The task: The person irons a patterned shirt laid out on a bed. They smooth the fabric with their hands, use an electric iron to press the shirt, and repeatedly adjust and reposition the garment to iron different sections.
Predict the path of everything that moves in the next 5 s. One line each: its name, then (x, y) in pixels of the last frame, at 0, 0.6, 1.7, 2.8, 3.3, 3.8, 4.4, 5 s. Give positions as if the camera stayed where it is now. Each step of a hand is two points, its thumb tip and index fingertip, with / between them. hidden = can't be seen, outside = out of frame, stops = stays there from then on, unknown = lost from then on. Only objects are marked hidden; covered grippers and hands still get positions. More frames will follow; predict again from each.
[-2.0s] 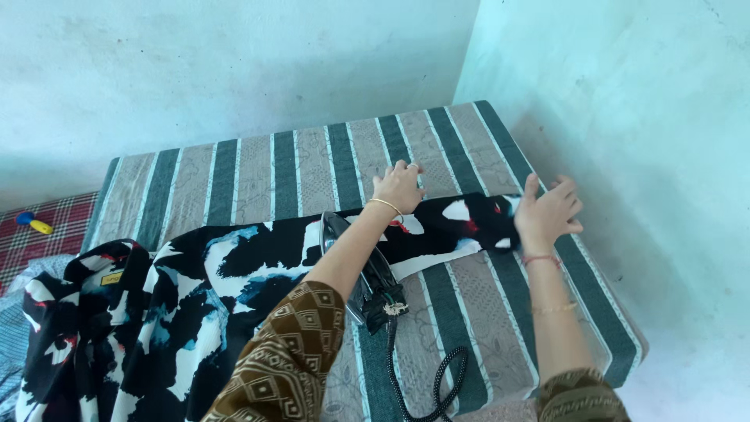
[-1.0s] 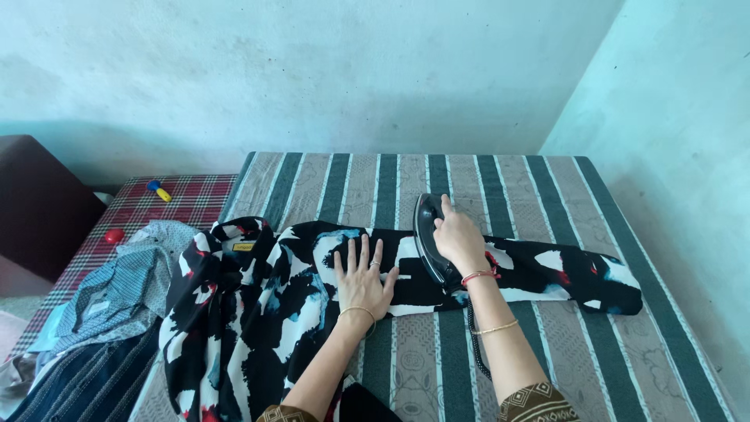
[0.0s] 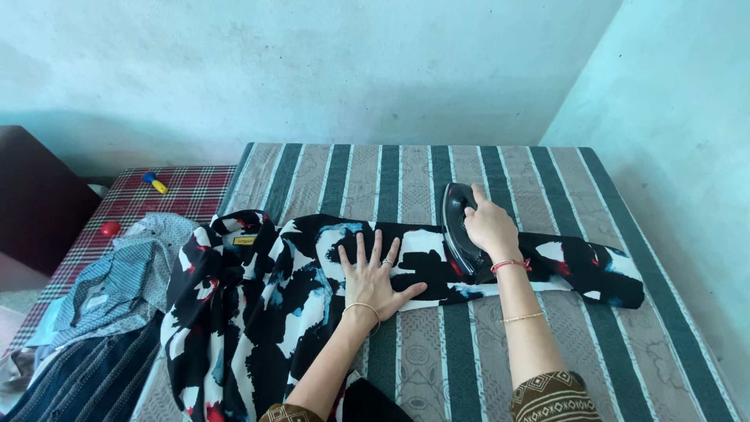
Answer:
black electric iron: (466, 232) (458, 314) (564, 217) (576, 225) (576, 225) (576, 225) (576, 225) (561, 228)
black and white patterned shirt: (299, 287) (299, 287) (309, 266) (301, 272) (300, 266) (301, 277) (306, 272) (290, 280)
left hand: (427, 289)/(396, 238) (414, 272)/(396, 237) (315, 306)/(299, 281) (358, 299)/(387, 267) (345, 313)/(353, 283) (367, 296)/(377, 285) (420, 269)/(396, 227) (413, 277)/(392, 236)
right hand: (469, 210)/(475, 183) (465, 298)/(467, 260) (568, 202)/(572, 177) (495, 282)/(470, 246) (507, 275)/(487, 245) (503, 278)/(472, 251) (418, 257)/(431, 228) (567, 211)/(590, 207)

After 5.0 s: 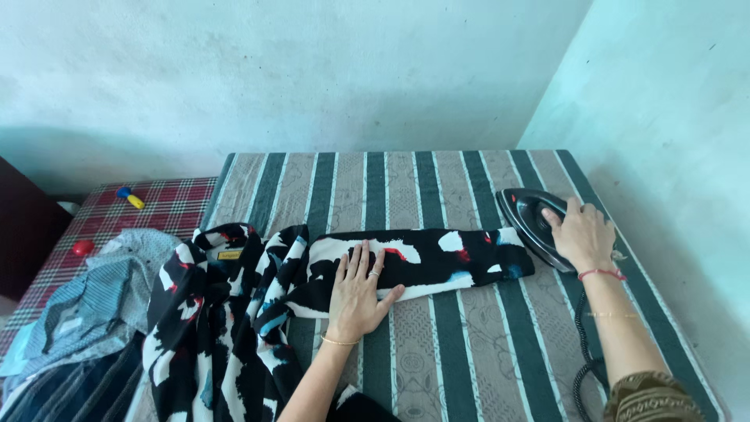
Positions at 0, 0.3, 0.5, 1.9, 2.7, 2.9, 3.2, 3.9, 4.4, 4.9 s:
black electric iron: (545, 226) (539, 208) (512, 206) (415, 320) (378, 285) (375, 324) (373, 297) (341, 300) (370, 236) (413, 286)
left hand: (403, 284)/(379, 243) (402, 280)/(376, 241) (402, 279)/(376, 241) (370, 276)/(360, 248) (350, 264)/(341, 240) (334, 261)/(330, 242) (314, 258)/(319, 241) (302, 263)/(301, 236) (319, 260)/(308, 234) (374, 260)/(352, 231)
right hand: (550, 208)/(572, 203) (552, 186)/(573, 181) (527, 182)/(544, 160) (418, 299)/(416, 265) (381, 255)/(377, 228) (383, 305)/(377, 268) (372, 269)/(370, 239) (345, 285)/(339, 251) (367, 209)/(363, 189) (414, 273)/(410, 234)

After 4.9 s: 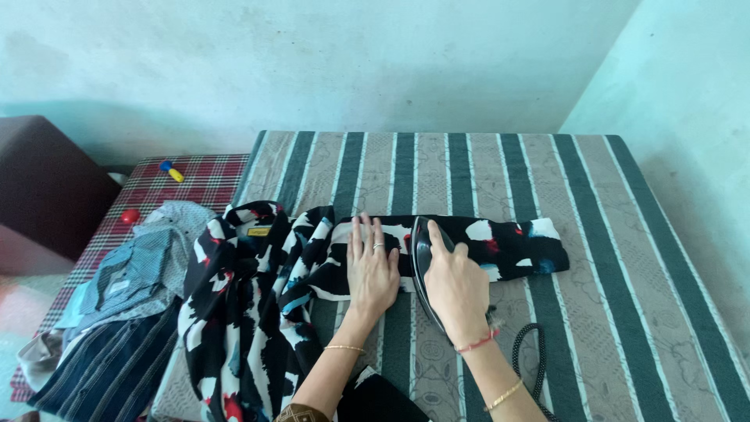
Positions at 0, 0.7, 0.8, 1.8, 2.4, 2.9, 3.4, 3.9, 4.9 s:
black electric iron: (436, 273) (469, 229) (472, 237) (502, 238) (497, 249) (475, 252) (472, 264) (458, 230) (444, 225)
left hand: (396, 246)/(376, 216) (433, 251)/(407, 217) (436, 253)/(408, 217) (469, 277)/(426, 217) (458, 294)/(411, 218) (456, 289)/(410, 218) (434, 258)/(404, 221) (431, 255)/(403, 220) (410, 244)/(398, 221)
right hand: (437, 260)/(434, 220) (468, 204)/(470, 179) (476, 213)/(478, 187) (497, 220)/(504, 189) (498, 220)/(501, 195) (478, 229)/(477, 204) (474, 238)/(473, 212) (465, 200)/(464, 178) (444, 196)/(441, 177)

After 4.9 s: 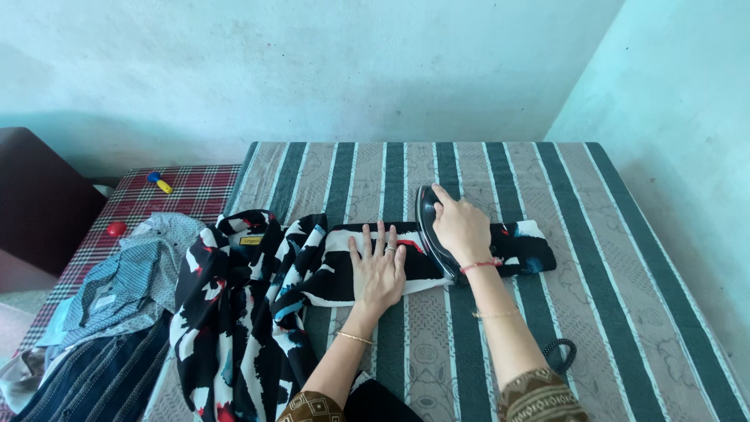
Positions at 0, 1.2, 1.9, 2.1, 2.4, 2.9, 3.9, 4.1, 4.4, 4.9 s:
black electric iron: (437, 231) (622, 263) (624, 275) stops
black and white patterned shirt: (295, 284) (295, 284) (295, 284) (292, 285) (299, 294) (337, 306) (336, 310) (326, 300) (320, 310) (316, 289)
left hand: (403, 251)/(392, 228) (418, 260)/(400, 226) (445, 283)/(453, 252) (403, 281)/(417, 252) (305, 273)/(317, 252) (298, 261)/(300, 268) (311, 313)/(306, 310) (294, 266)/(290, 256) (344, 242)/(320, 227) (326, 207)/(327, 203)
right hand: (437, 204)/(433, 185) (611, 232)/(616, 209) (481, 295)/(476, 250) (498, 261)/(478, 244) (558, 207)/(537, 200) (588, 215)/(580, 196) (404, 265)/(404, 242) (381, 275)/(396, 240) (332, 301)/(354, 260) (349, 308)/(329, 276)

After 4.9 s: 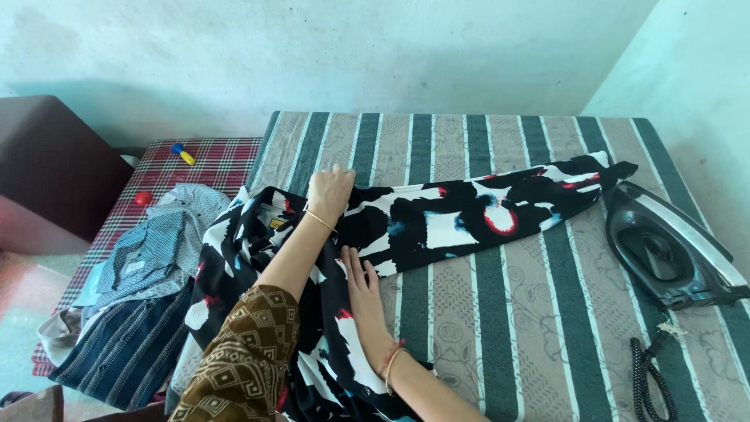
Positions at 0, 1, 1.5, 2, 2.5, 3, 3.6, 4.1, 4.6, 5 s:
black electric iron: (666, 247) (666, 247) (666, 247) (666, 247) (666, 247) (676, 258) (576, 307) (440, 218) (421, 265) (410, 252)
black and white patterned shirt: (334, 267) (323, 270) (320, 261) (310, 262) stops
left hand: (344, 184)/(346, 180) (388, 231)/(368, 199) (394, 226)/(376, 195) (401, 233)/(382, 200) (434, 248)/(409, 207) (433, 249)/(408, 209) (431, 247)/(408, 210) (412, 234)/(398, 204) (398, 227)/(392, 199) (378, 226)/(372, 201)
right hand: (367, 287)/(347, 254) (325, 307)/(361, 267) (408, 244)/(402, 225) (484, 228)/(495, 198) (629, 230)/(670, 214) (583, 246)/(608, 244) (557, 253)/(585, 265) (438, 179)/(449, 171) (426, 222)/(434, 205) (413, 210)/(422, 197)

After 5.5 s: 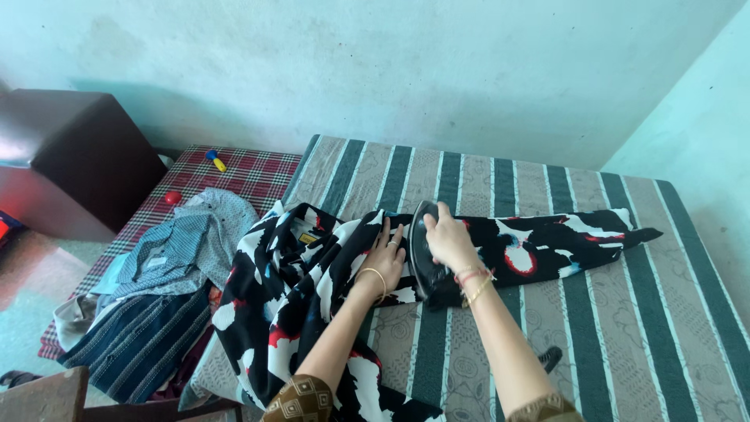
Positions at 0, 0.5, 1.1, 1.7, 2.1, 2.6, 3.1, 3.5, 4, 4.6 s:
black electric iron: (432, 256) (416, 277) (391, 272) (384, 261) (377, 309) (382, 265) (402, 307) (428, 254) (454, 309) (477, 258)
left hand: (403, 250)/(398, 226) (359, 213)/(381, 215) (349, 200)/(382, 218) (322, 206)/(370, 210) (317, 207)/(366, 208) (323, 212)/(364, 210) (359, 219)/(368, 207) (416, 251)/(397, 225) (416, 263)/(397, 229) (424, 283)/(401, 246)
right hand: (427, 214)/(440, 202) (410, 234)/(419, 222) (386, 231)/(398, 217) (382, 217)/(396, 207) (374, 272)/(385, 254) (377, 219)/(393, 210) (396, 264)/(408, 250) (427, 212)/(437, 203) (449, 266)/(457, 245) (472, 214)/(481, 202)

